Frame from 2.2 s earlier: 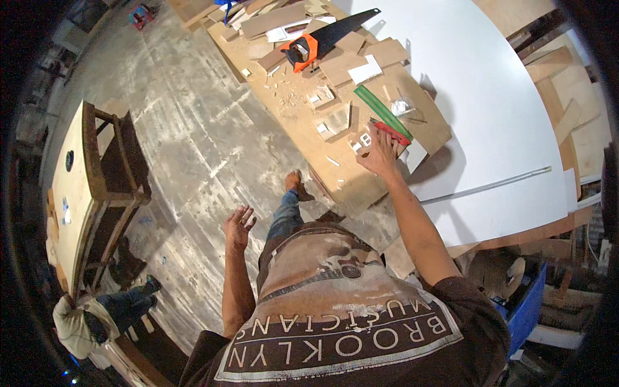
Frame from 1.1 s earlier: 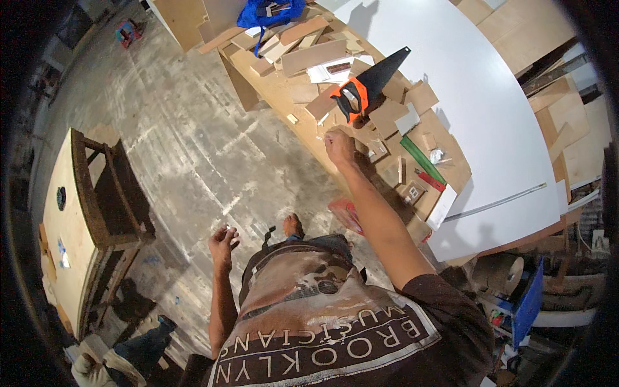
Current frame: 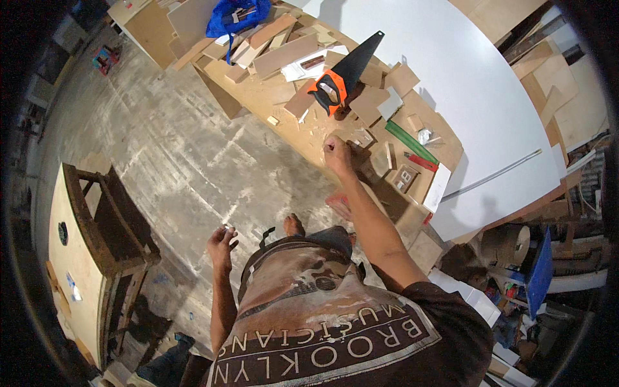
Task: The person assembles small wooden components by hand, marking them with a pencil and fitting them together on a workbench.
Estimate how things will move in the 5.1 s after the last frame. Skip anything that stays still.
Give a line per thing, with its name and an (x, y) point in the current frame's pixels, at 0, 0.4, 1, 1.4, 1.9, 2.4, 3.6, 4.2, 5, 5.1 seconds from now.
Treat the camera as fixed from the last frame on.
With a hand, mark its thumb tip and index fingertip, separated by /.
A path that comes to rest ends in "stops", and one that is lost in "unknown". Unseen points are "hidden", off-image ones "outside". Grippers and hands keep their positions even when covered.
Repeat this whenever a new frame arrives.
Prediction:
small white wooden strip: (228, 227) (240, 226) (333, 220) (328, 243) (329, 250) (327, 249) (344, 236) (378, 197) (388, 164) (385, 168)
tiny white wooden piece: (329, 146) (311, 138) (393, 218) stops
left hand: (231, 229)/(228, 225) (244, 226)/(239, 221) (339, 224)/(331, 215) (335, 247)/(327, 240) (336, 253)/(326, 246) (334, 252)/(324, 245) (350, 240)/(343, 233) (382, 206)/(376, 190) (392, 168)/(388, 161) (389, 172)/(385, 165)
right hand: (323, 142)/(325, 144) (311, 146)/(315, 146) (398, 217)/(398, 213) (393, 217)/(394, 211) (389, 218)/(394, 207) (389, 218)/(394, 207) (440, 216)/(436, 213) (454, 226)/(447, 226) (433, 141)/(433, 137) (431, 138)/(431, 137)

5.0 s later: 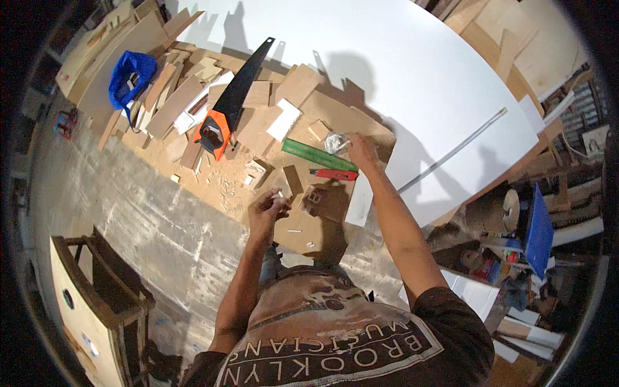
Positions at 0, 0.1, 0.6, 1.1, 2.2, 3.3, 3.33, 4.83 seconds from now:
small white wooden strip: (280, 194) (279, 199) (298, 188) (307, 176) (296, 176) (287, 180) (286, 180) (282, 185)
thin wooden glue applicator stick: (344, 144) (341, 145) (339, 137) (367, 174) (313, 183) (299, 196) (296, 197) (299, 191)
left hand: (283, 199)/(281, 190) (283, 203)/(281, 195) (301, 197)/(294, 180) (305, 190)/(307, 170) (278, 184)/(300, 161) (277, 193)/(294, 166) (277, 193)/(294, 166) (271, 200)/(290, 171)
right hand: (348, 142)/(348, 138) (344, 139)/(346, 138) (340, 138)/(341, 135) (372, 170)/(372, 171) (325, 201)/(326, 190) (313, 212)/(313, 200) (312, 214)/(311, 202) (318, 202)/(310, 198)

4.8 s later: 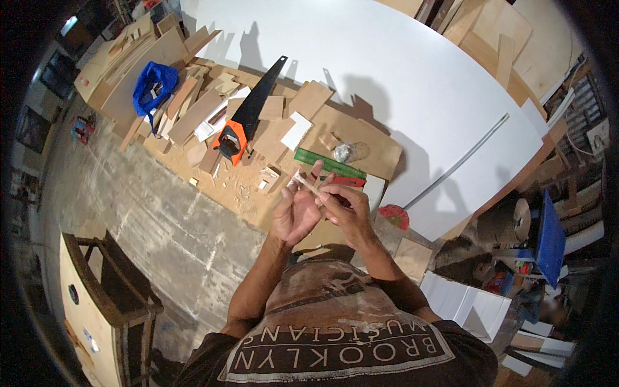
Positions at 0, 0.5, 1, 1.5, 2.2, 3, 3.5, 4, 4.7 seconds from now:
small white wooden strip: (293, 178) (291, 176) (292, 176) (282, 185) (277, 210) (287, 201) (283, 207) (282, 207) (289, 208)
thin wooden glue applicator stick: (309, 186) (303, 192) (311, 181) (353, 151) (359, 150) stops
left hand: (283, 190)/(301, 166) (282, 188)/(300, 165) (283, 188)/(302, 166) (288, 194)/(281, 180) (283, 218)/(274, 205) (288, 214)/(280, 198) (285, 225)/(275, 204) (284, 223)/(274, 202) (277, 205)/(284, 195)
right hand: (325, 196)/(319, 194) (318, 202)/(313, 199) (324, 192)/(320, 191) (364, 149)/(364, 150) (290, 210)/(292, 206) (295, 201)/(298, 201) (292, 200)/(296, 200) (293, 202)/(297, 202) (298, 210)/(299, 203)

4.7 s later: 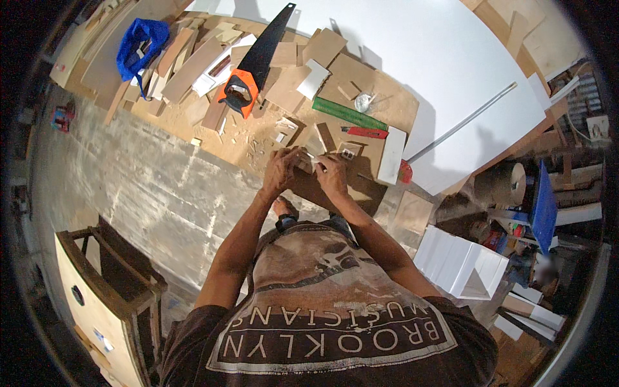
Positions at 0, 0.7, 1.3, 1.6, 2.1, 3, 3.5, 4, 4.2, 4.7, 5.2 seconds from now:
tiny white wooden piece: hidden hidden hidden hidden hidden (347, 204) (347, 204) (355, 203) (357, 216) (365, 205) (362, 182)
left hand: (293, 161)/(300, 149) (293, 164)/(302, 150) (298, 167)/(302, 149) (297, 165)/(301, 150) (299, 169)/(306, 151) (321, 205)/(331, 196) (461, 381)/(477, 370) (331, 226)/(328, 222) (345, 214)/(343, 207) (354, 202)/(356, 195) (355, 182)/(353, 177)
right hand: (317, 164)/(318, 157) (318, 166)/(317, 158) (317, 166)/(316, 157) (318, 165)/(318, 155) (319, 167)/(316, 156) (367, 184)/(369, 179) (346, 204)/(345, 195) (347, 206)/(347, 200) (351, 209)/(353, 205) (364, 196)/(358, 195) (358, 177)/(357, 173)

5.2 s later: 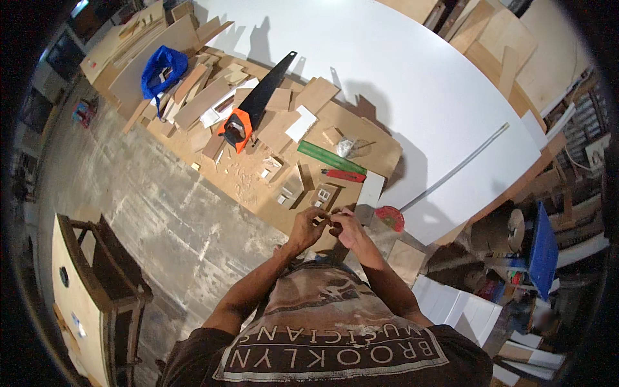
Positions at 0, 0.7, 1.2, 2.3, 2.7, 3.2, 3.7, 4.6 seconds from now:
thin wooden glue applicator stick: (364, 146) (360, 141) (356, 146) (326, 184) (329, 186) stops
tiny white wooden piece: (327, 218) (286, 216) (297, 201) (315, 179) (317, 182) stops
left hand: (327, 221)/(326, 216) (283, 220)/(285, 215) (286, 204)/(289, 201) (311, 185)/(310, 172) (315, 188)/(309, 165) stops
right hand: (332, 217)/(332, 213) (357, 138)/(359, 133) (359, 141)/(360, 142) (338, 196)/(339, 192) (342, 195)/(342, 191) stops

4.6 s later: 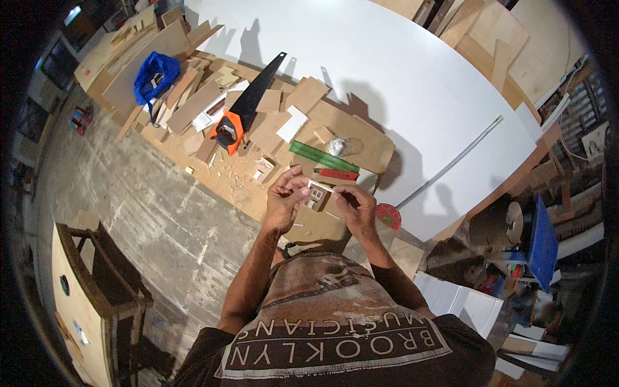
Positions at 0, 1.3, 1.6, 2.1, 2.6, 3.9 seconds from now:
thin wooden glue applicator stick: (321, 186) (352, 141) (352, 144) (353, 150) stops
tiny white wooden piece: (309, 184) (289, 213) (284, 217) (289, 204) (282, 202) (274, 199)
left hand: (306, 189)/(300, 168) (291, 215)/(288, 207) (281, 218)/(282, 215) (280, 203)/(284, 202) (278, 200)/(282, 200) (285, 214)/(266, 198)
right hand: (336, 195)/(337, 191) (354, 142)/(354, 144) (330, 153)/(329, 150) (294, 207)/(289, 199) (292, 202)/(290, 198) (284, 184)/(284, 184)

